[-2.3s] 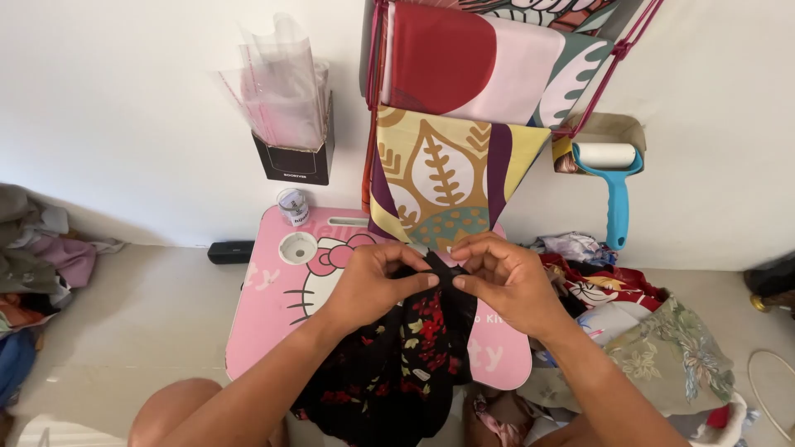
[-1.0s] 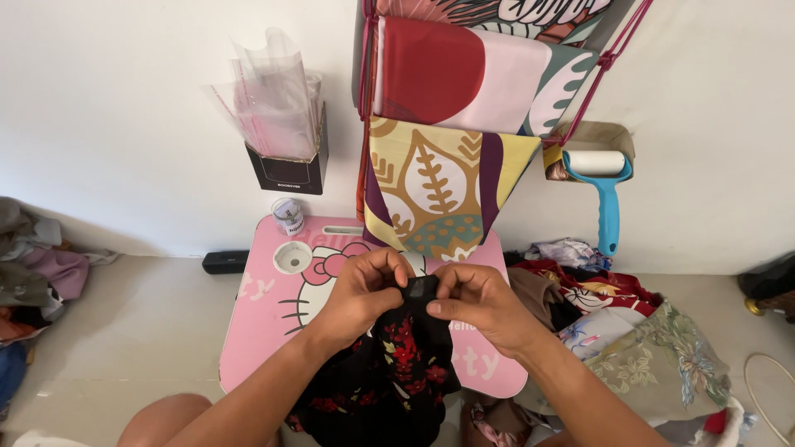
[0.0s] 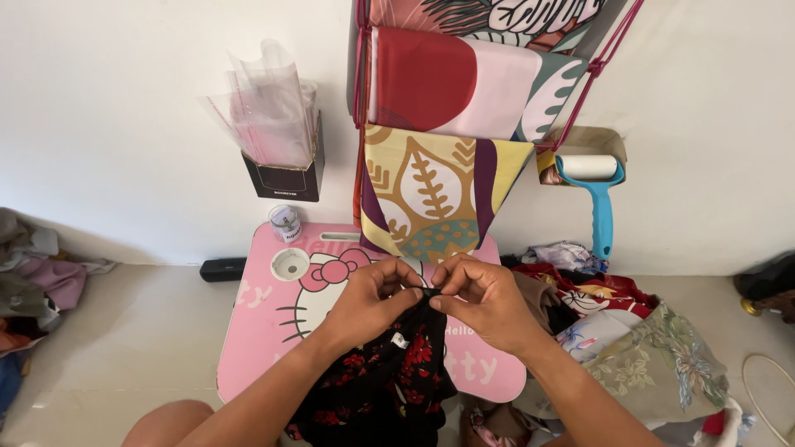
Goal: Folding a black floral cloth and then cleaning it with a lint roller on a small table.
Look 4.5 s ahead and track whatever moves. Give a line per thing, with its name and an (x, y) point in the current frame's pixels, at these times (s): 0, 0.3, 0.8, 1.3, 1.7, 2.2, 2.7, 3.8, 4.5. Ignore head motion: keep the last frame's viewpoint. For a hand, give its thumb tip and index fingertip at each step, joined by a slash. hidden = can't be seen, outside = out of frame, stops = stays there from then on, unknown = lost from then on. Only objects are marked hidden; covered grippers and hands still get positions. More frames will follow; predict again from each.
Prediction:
black cloth with red flowers: (383, 379) (381, 378) (382, 372) (384, 375) (384, 378) (385, 380) (384, 374) (391, 343) (402, 342)
left hand: (417, 295)/(419, 285) (415, 294)/(425, 292) (396, 268)/(411, 269) (396, 273)/(409, 280) (400, 275)/(415, 280) (397, 274)/(415, 277) (414, 291)/(416, 275) (209, 300)/(238, 283) (225, 308)/(249, 316)
right hand: (433, 305)/(446, 298) (431, 299)/(438, 289) (432, 294)/(431, 285) (423, 291)/(426, 284) (424, 290)/(430, 281) (424, 289)/(428, 276) (439, 277)/(442, 271) (623, 234)/(627, 229) (639, 225)/(647, 223)

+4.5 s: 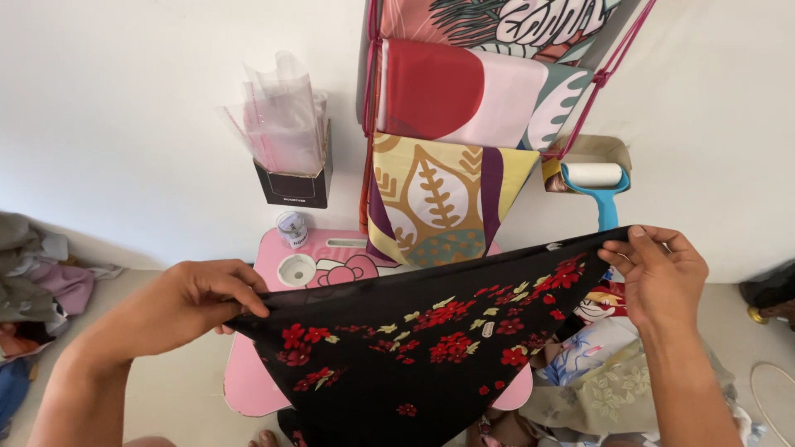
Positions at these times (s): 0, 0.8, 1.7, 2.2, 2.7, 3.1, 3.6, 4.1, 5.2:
black cloth with red flowers: (410, 345) (408, 342) (381, 326) (376, 324) (377, 339) (383, 381) (381, 363) (380, 360) (352, 339)
left hand: (240, 310)/(263, 319) (212, 303)/(228, 309) (171, 250)/(159, 266) (131, 223)/(130, 215) (204, 232)/(187, 199) (436, 304)/(439, 259) (421, 266)/(424, 259) (410, 248)/(414, 246) (286, 186)/(293, 182)
right hand: (639, 233)/(647, 231) (659, 230)/(662, 230) (641, 227)/(642, 225) (662, 233)/(665, 231) (590, 247)/(593, 241) (448, 286)/(449, 277) (432, 296)/(436, 268) (429, 307)/(439, 295) (436, 340)/(440, 340)

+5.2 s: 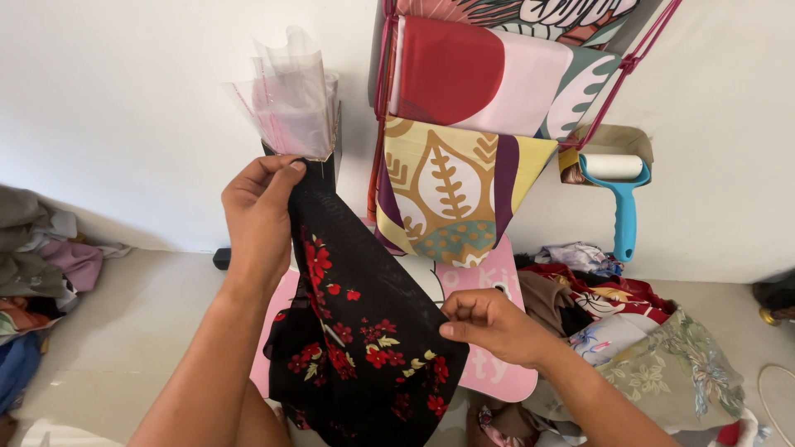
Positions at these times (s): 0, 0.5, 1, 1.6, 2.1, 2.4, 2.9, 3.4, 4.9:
black cloth with red flowers: (360, 329) (344, 328) (349, 317) (342, 316) (343, 311) (362, 325) (378, 374) stops
left hand: (294, 169)/(301, 165) (146, 167)/(151, 162) (151, 175)/(154, 170) (134, 172)/(135, 171) (117, 170)/(121, 172) (236, 191)/(242, 186) (446, 312)/(451, 292) (440, 292)/(445, 291) (425, 295)/(426, 295)
right hand: (445, 332)/(450, 332) (503, 343)/(508, 341) (495, 307)/(498, 290) (491, 303)/(488, 296) (501, 287)/(502, 274) (500, 285)/(506, 265) (456, 306)/(461, 287) (456, 310)/(463, 299) (447, 356)/(456, 348)

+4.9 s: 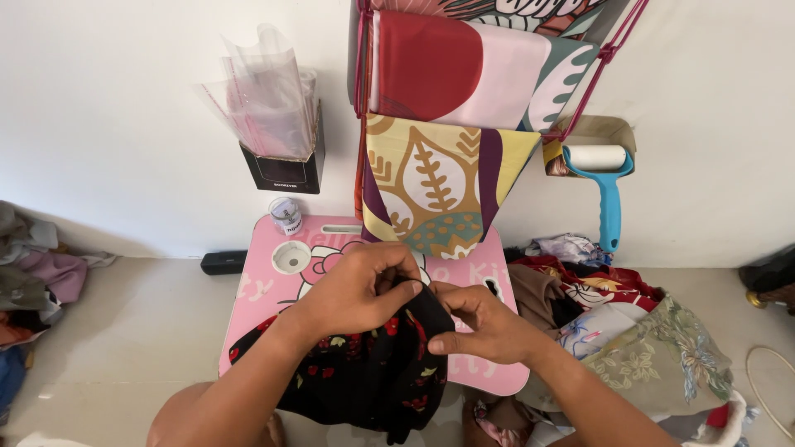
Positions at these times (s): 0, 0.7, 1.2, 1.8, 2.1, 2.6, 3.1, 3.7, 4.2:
black cloth with red flowers: (366, 370) (356, 332) (355, 321) (343, 320) (344, 317) (349, 311) (351, 311) (375, 342) (382, 374)
left hand: (408, 290)/(409, 291) (319, 228)/(320, 225) (244, 210)/(246, 210) (185, 192)/(188, 189) (184, 194)/(187, 192) (183, 194)/(189, 193) (192, 196)/(196, 195) (303, 301)/(299, 305) (433, 307)/(444, 292)
right hand: (433, 351)/(442, 342) (473, 346)/(495, 353) (513, 340)/(552, 334) (510, 339)/(535, 333) (513, 305)/(532, 300) (523, 282)/(539, 278) (521, 271)/(525, 262) (502, 275)/(514, 267) (452, 308)/(462, 298)

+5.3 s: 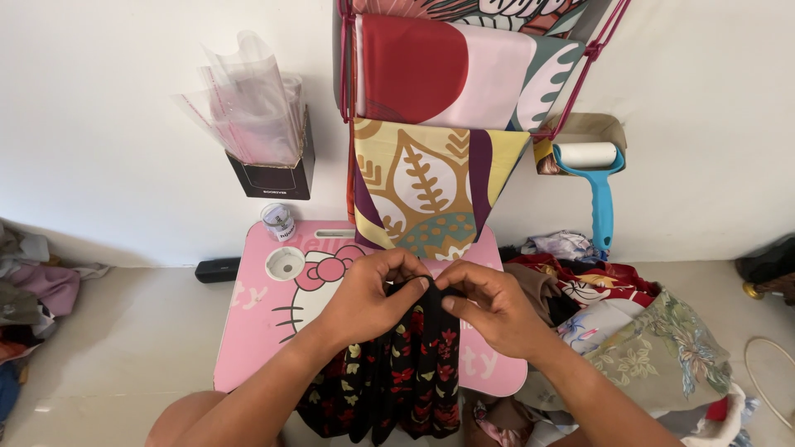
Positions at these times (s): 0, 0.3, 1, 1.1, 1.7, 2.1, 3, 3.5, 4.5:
black cloth with red flowers: (388, 372) (385, 375) (382, 369) (382, 369) (369, 352) (370, 356) (382, 342) (355, 357) (372, 366)
left hand: (421, 281)/(428, 281) (420, 282)/(427, 282) (412, 277)/(415, 274) (406, 272)/(412, 270) (366, 240)/(374, 237) (387, 254)/(394, 249) (344, 249)/(357, 242) (377, 281)/(391, 276) (407, 303)/(417, 299)
right hand: (445, 303)/(440, 294) (426, 333)/(433, 325) (432, 337)/(452, 337) (436, 337)/(455, 339) (444, 336)/(463, 340) (427, 343)/(414, 314) (465, 314)/(489, 299) (441, 297)/(433, 270) (415, 334)/(425, 315)

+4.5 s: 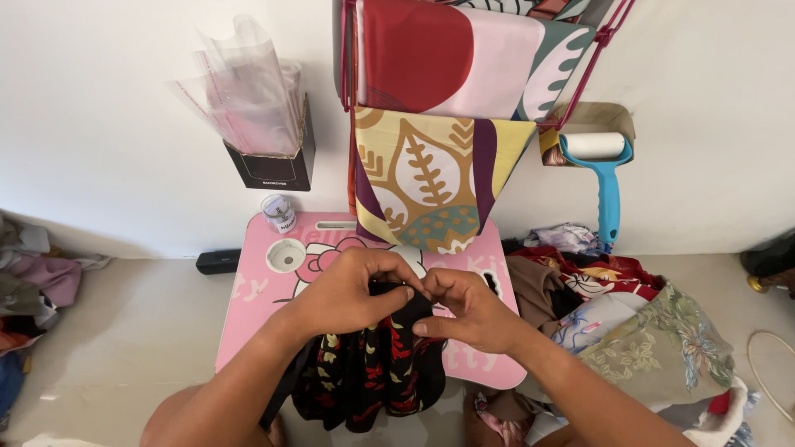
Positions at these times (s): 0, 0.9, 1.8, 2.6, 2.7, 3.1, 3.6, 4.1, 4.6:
black cloth with red flowers: (370, 363) (365, 350) (362, 348) (359, 337) (355, 333) (349, 321) stops
left hand: (406, 299)/(416, 295) (371, 262)/(383, 256) (372, 261)/(384, 255) (340, 238)/(353, 230) (328, 230)/(339, 223) (290, 221)/(301, 213) (283, 222)/(294, 217) (282, 222)/(291, 215) (277, 221)/(287, 214)
right hand: (414, 330)/(425, 311) (423, 314)/(439, 295) (425, 299)/(424, 281) (433, 324)/(440, 323) (434, 323)/(441, 321) (462, 298)/(461, 295) (471, 291)/(484, 283) (475, 279)/(499, 274) (482, 268)/(489, 261)

